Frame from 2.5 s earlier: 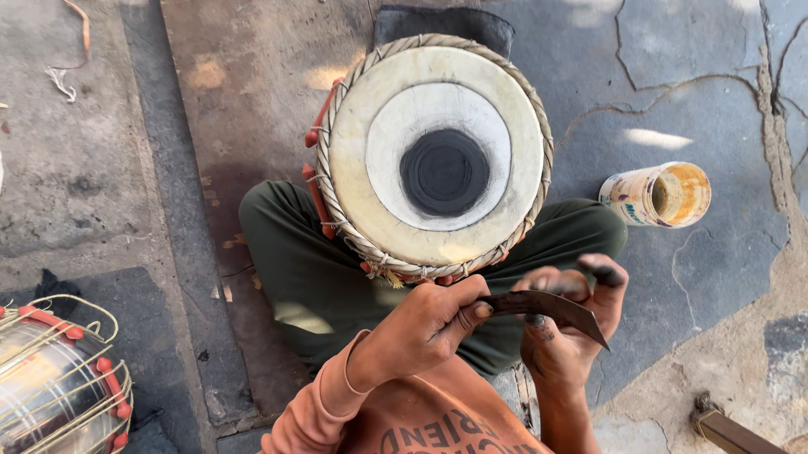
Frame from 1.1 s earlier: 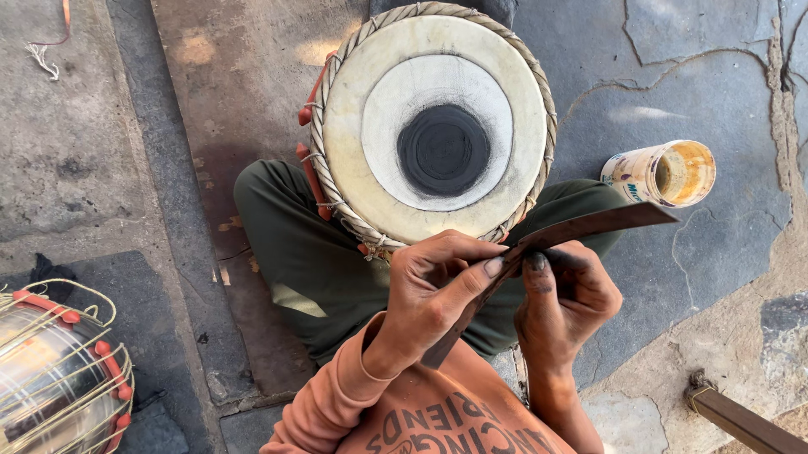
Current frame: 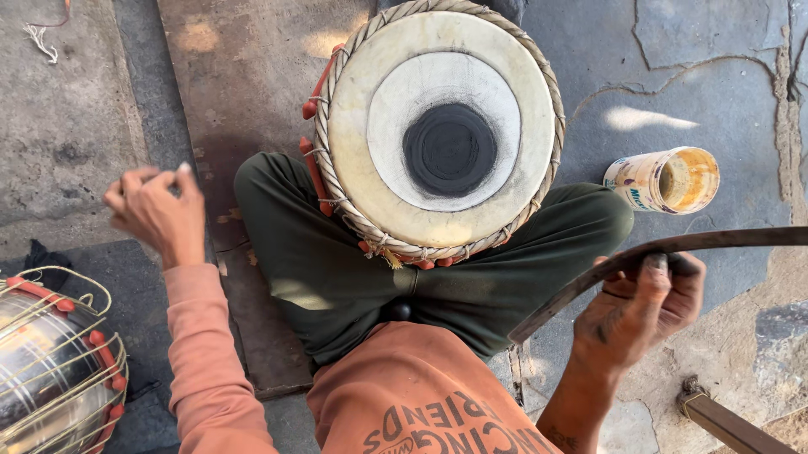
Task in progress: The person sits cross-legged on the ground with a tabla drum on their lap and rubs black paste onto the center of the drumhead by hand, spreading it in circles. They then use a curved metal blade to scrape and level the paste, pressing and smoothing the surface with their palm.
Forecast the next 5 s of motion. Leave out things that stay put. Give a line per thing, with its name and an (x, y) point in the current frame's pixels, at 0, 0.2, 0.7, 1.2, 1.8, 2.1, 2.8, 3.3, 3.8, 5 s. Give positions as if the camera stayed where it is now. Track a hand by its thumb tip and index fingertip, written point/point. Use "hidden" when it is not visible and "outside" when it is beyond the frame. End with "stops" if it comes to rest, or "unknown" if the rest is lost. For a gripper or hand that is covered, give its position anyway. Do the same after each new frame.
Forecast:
curved metal blade: (656, 247) (638, 237) (537, 230) (475, 175) (466, 125) (463, 135) (462, 151) (460, 179) (453, 172) (453, 175)
left hand: (186, 159)/(177, 171) (183, 210)/(167, 181) (424, 269)/(418, 230) (398, 197)/(401, 178) (399, 171)/(425, 121) (397, 185)/(424, 132) (387, 214)/(413, 163) (388, 230)/(410, 177) (383, 228)/(405, 174) (380, 226)/(405, 178)
right hand: (658, 260)/(656, 264) (639, 253)/(634, 254) (529, 239)/(551, 219) (553, 203)/(565, 187) (510, 169)/(517, 150) (508, 180)/(515, 162) (507, 187)/(512, 170) (507, 201)/(504, 183) (505, 198)/(491, 176) (509, 196)/(488, 172)

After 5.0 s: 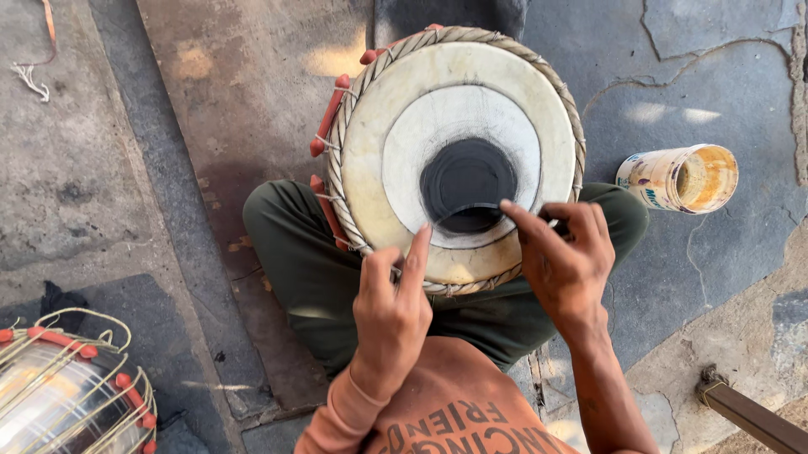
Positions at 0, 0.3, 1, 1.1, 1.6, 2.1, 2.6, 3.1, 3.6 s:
curved metal blade: (472, 206) (489, 182) (631, 219) (639, 224) (630, 216) (626, 223) (625, 232) (450, 173) (325, 97)
left hand: (400, 262)/(424, 216) (416, 246)/(426, 214) (546, 288)/(541, 287) (548, 289)/(545, 285) (540, 298)/(545, 286) (542, 307)/(546, 291) (545, 313)/(546, 296) (440, 256)/(444, 261) (353, 195)/(356, 200)
right hand: (529, 220)/(508, 202) (555, 187)/(570, 168) (578, 274)/(561, 259) (584, 272)/(563, 255) (576, 266)/(557, 240) (610, 249)/(588, 225) (653, 233)/(633, 211) (675, 197)/(677, 197) (561, 54)/(556, 62)

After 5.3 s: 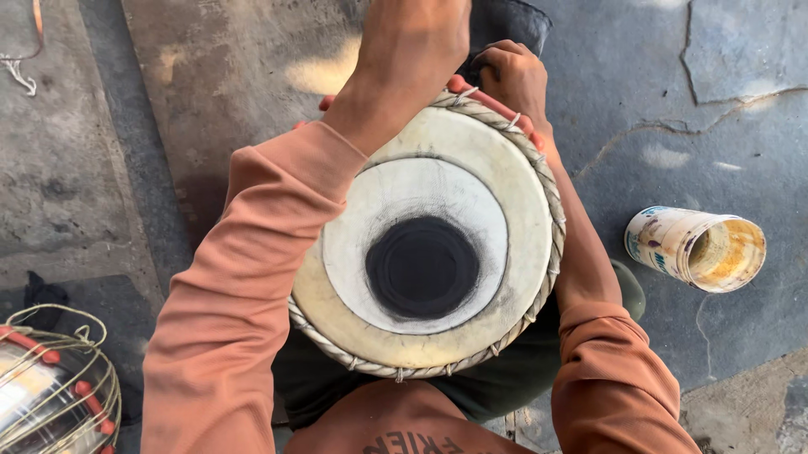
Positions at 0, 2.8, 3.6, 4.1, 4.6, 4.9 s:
tabla drum with black-centered head: (423, 233) (423, 233) (401, 238) (399, 255) stops
right hand: (489, 66)/(482, 59) (454, 303)/(452, 247) (459, 300)/(498, 261) (462, 306)/(460, 250) (398, 322)/(405, 260) (421, 327)/(441, 269)

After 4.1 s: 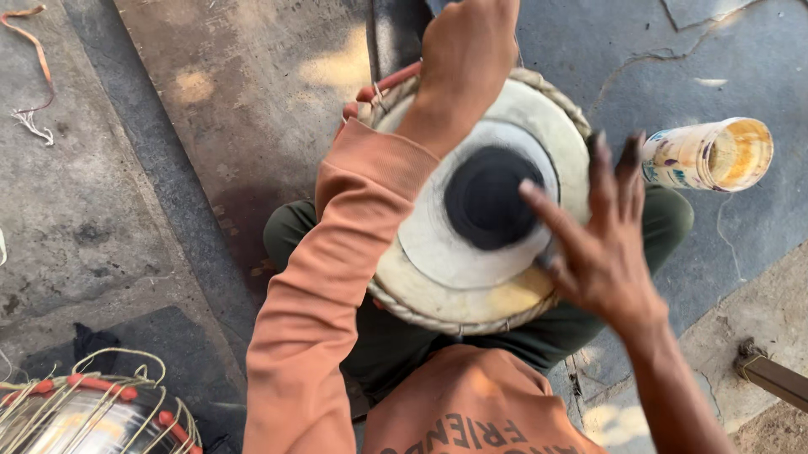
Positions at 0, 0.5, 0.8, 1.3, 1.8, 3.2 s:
left hand: (495, 17)/(496, 14) (503, 25)/(497, 34) (501, 26)/(497, 38) (503, 24)/(496, 37) (501, 24)/(493, 38) (493, 29)/(488, 38)
right hand: (532, 237)/(521, 185) (479, 263)/(472, 206) (500, 265)/(508, 206) (509, 251)/(509, 196) (506, 250)/(506, 196) (481, 266)/(475, 219)

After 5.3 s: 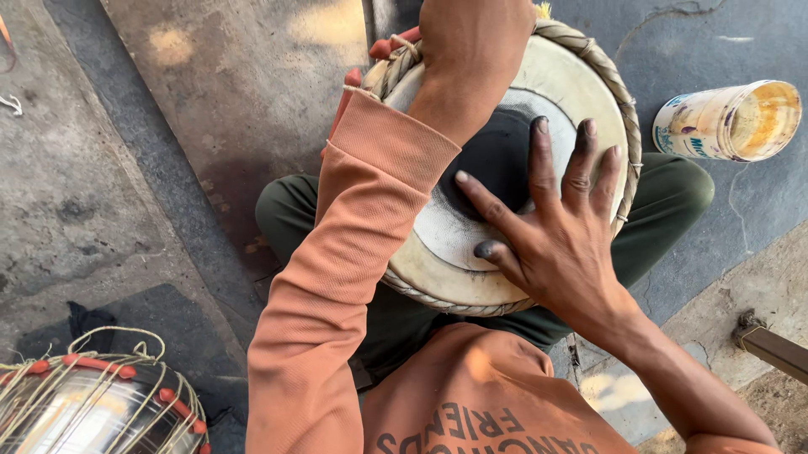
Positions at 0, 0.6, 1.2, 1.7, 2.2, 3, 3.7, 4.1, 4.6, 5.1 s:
tabla drum with black-centered head: (492, 166) (492, 166) (492, 166) (496, 161) (488, 151) stops
left hand: (500, 2)/(495, 8) outside/(494, 3) outside outside/(449, 4) outside/(454, 8) outside outside outside outside (386, 38)/(393, 17)
right hand: (479, 238)/(464, 178) (476, 233)/(464, 178) (472, 227)/(464, 171) (581, 210)/(601, 167) (487, 258)/(470, 197) (462, 222)/(457, 159) (488, 234)/(493, 171) (483, 209)/(483, 149) (481, 210)/(482, 151) (564, 149)/(646, 83)

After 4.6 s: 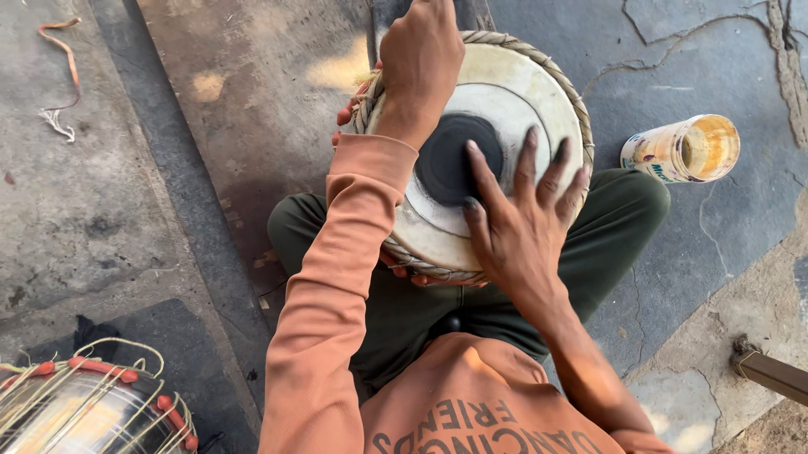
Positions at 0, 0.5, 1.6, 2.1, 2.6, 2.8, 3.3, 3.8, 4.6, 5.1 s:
curved metal blade: hidden hidden (465, 231) (555, 241) (527, 242) (530, 254) (495, 314) (457, 303) (481, 334) (464, 349)
left hand: (445, 10)/(439, 10) (387, 64)/(393, 46) (424, 298)/(430, 263) (490, 304)/(487, 285) (471, 278)/(477, 291) (459, 274)/(468, 287) (445, 283)/(450, 306) (365, 255)/(378, 281) (418, 307)/(417, 321) (426, 306)/(424, 320)
right hand: (468, 204)/(466, 152) (533, 151)/(587, 90) (531, 226)/(565, 171) (537, 264)/(522, 225) (536, 263)/(515, 244) (554, 269)/(548, 250) (536, 312)/(534, 292) (632, 251)/(622, 237) (524, 331)/(520, 310) (537, 358)/(513, 342)

